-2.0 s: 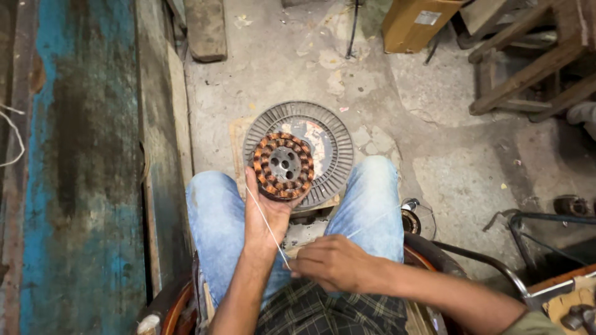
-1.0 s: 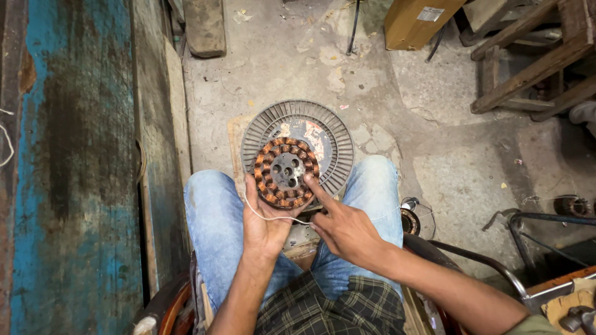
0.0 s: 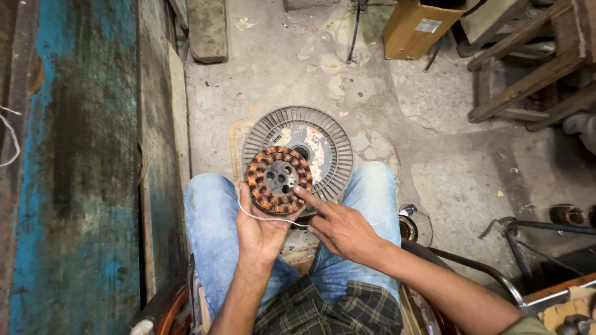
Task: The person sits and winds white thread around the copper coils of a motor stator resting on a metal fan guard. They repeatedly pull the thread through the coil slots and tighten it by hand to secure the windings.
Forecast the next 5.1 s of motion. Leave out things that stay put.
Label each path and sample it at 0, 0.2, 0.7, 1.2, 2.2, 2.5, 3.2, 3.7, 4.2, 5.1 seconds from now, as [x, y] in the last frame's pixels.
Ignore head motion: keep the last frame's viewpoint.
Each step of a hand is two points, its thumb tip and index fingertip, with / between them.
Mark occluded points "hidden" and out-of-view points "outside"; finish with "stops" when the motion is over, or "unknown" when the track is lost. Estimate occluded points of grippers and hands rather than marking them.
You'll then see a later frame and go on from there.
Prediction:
round motor stator with copper coils: [279, 180] [280, 181] [281, 182] [282, 184] [304, 192] [300, 181] stops
long white thread: [272, 219] [274, 219] [272, 220] [274, 223] [313, 257] [299, 238] [299, 255] [303, 229] [294, 230] [294, 224]
left hand: [239, 187]/[269, 171] [239, 187]/[270, 171] [239, 189]/[269, 172] [243, 191]/[269, 175] [317, 229]/[309, 202] [293, 218]/[293, 196] [311, 249]/[314, 226] [263, 238]/[268, 245] [279, 239]/[284, 246] [271, 238]/[277, 244]
right hand: [312, 232]/[326, 230] [312, 229]/[325, 226] [312, 233]/[329, 232] [312, 234]/[329, 233] [328, 330]/[325, 319] [306, 290]/[311, 305] [289, 322]/[286, 322] [346, 216]/[342, 223] [309, 205]/[303, 194] [333, 216]/[327, 205]

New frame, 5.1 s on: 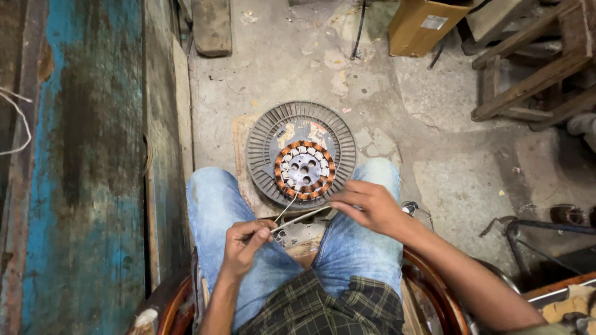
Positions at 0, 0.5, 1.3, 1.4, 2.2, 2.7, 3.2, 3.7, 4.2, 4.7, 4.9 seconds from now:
long white thread: [298, 219] [308, 194] [310, 209] [292, 230] [254, 178] [279, 204] [305, 231] [302, 223] [298, 219] [332, 238] [259, 226]
left hand: [275, 233]/[280, 238] [236, 206]/[238, 202] [282, 243]/[281, 214] [293, 245]/[301, 231] [139, 185]/[144, 183] [220, 217]/[228, 206] [289, 233]/[289, 234] [296, 241]/[286, 212] [273, 232]/[281, 234] [339, 278]/[334, 271] [334, 267]/[329, 262]
right hand: [336, 211]/[331, 200] [402, 189]/[397, 186] [323, 238]/[328, 231] [327, 239]/[325, 234] [384, 175]/[381, 166] [355, 205]/[350, 198] [331, 234]/[330, 226] [323, 245]/[320, 239] [355, 196]/[353, 188] [341, 216]/[327, 211] [349, 218]/[336, 199]

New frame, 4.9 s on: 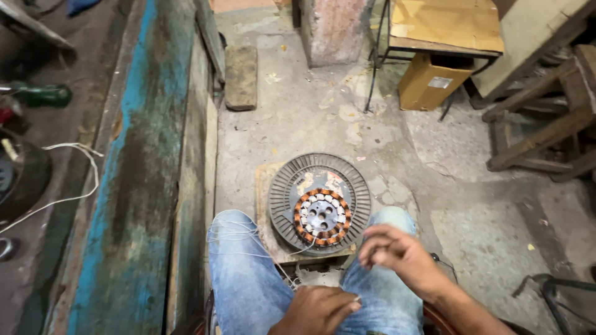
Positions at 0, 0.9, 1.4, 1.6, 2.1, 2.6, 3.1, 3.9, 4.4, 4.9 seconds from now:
long white thread: [284, 265] [338, 267] [345, 262] [322, 265] [299, 262] [314, 256] [305, 250] [293, 238] [286, 237] [285, 239]
left hand: [358, 311]/[352, 306] [330, 305]/[322, 301] [301, 300]/[296, 275] [349, 331]/[353, 282] [273, 292]/[272, 280] [346, 288]/[343, 279] [343, 273]/[339, 269] [330, 247]/[328, 249] [326, 240]/[312, 235] [320, 241]/[315, 242]
right hand: [371, 261]/[358, 241] [378, 254]/[374, 250] [373, 289]/[371, 282] outside/[367, 325] [417, 237]/[414, 231] [355, 279]/[355, 270] [357, 266]/[358, 259] [346, 251]/[350, 247] [346, 217]/[349, 214] [342, 215]/[346, 215]

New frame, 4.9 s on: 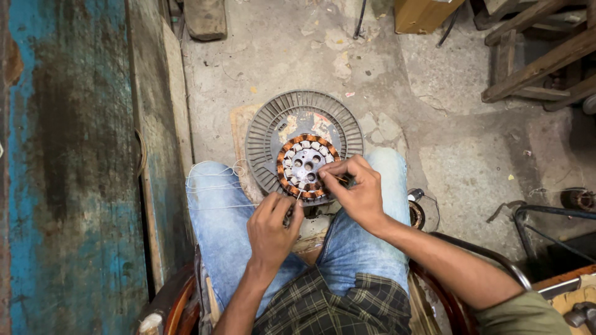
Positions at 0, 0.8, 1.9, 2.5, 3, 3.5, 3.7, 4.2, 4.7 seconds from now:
long white thread: [259, 204] [239, 203] [239, 204] [237, 203] [239, 205] [239, 205] [239, 207] [257, 210] [296, 204]
left hand: [299, 204]/[293, 205] [289, 198]/[283, 200] [288, 199]/[282, 199] [287, 198]/[280, 198] [301, 205]/[301, 198] [300, 205]/[297, 192] [300, 205]/[297, 197] [311, 232]/[311, 210] [312, 292]/[309, 289]
right hand: [324, 175]/[328, 175] [318, 178]/[322, 172] [323, 190]/[316, 182] [318, 182]/[312, 178] [313, 187]/[308, 176] [316, 184]/[313, 179] [313, 186]/[310, 180] [307, 260]/[300, 256] [339, 208]/[343, 200]

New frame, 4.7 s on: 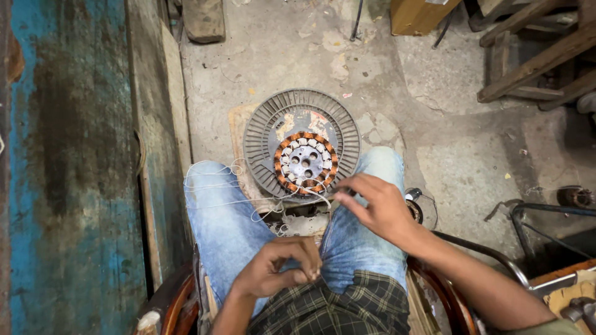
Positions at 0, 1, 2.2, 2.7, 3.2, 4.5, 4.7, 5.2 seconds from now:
long white thread: [293, 197] [305, 234] [331, 187] [305, 212] [316, 192] [341, 182] [320, 203] [322, 189]
left hand: [310, 282]/[308, 280] [323, 261]/[326, 239] [290, 230]/[302, 235] [316, 254]/[319, 244] [320, 253]/[324, 244] [305, 241]/[308, 235] [308, 256]/[311, 244] [309, 254]/[317, 250]
right hand: [336, 201]/[340, 193] [310, 303]/[305, 293] [550, 180]/[549, 168] [408, 227]/[396, 217] [396, 201]/[393, 169] [413, 172]/[420, 136] [378, 206]/[366, 197] [396, 180]/[394, 159]

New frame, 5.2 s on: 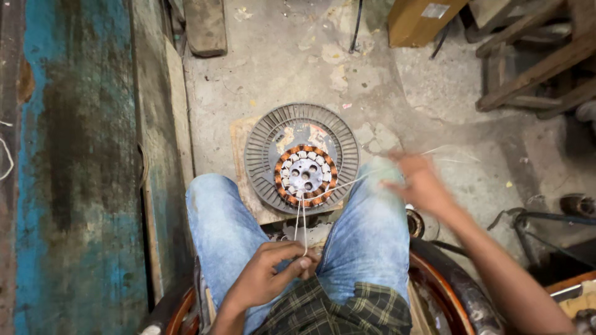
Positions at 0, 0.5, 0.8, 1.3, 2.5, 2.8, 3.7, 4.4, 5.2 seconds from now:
long white thread: [321, 195] [307, 217] [324, 191] [321, 187] [311, 184] [308, 196] [304, 181] [302, 180] [329, 193]
left hand: [308, 261]/[316, 256] [313, 241]/[321, 241] [276, 185]/[276, 167] [296, 208]/[296, 195] [299, 205]/[294, 194] [297, 205]/[293, 194] [298, 204]/[295, 191] [299, 205]/[297, 190] [305, 215]/[298, 193]
right hand: [396, 185]/[394, 164] [309, 225]/[299, 206] [310, 212]/[309, 204] [308, 211]/[311, 204] [315, 195]/[319, 192] [308, 209]/[314, 205] [308, 187]/[315, 183] [306, 183]/[313, 178] [361, 176]/[371, 150]

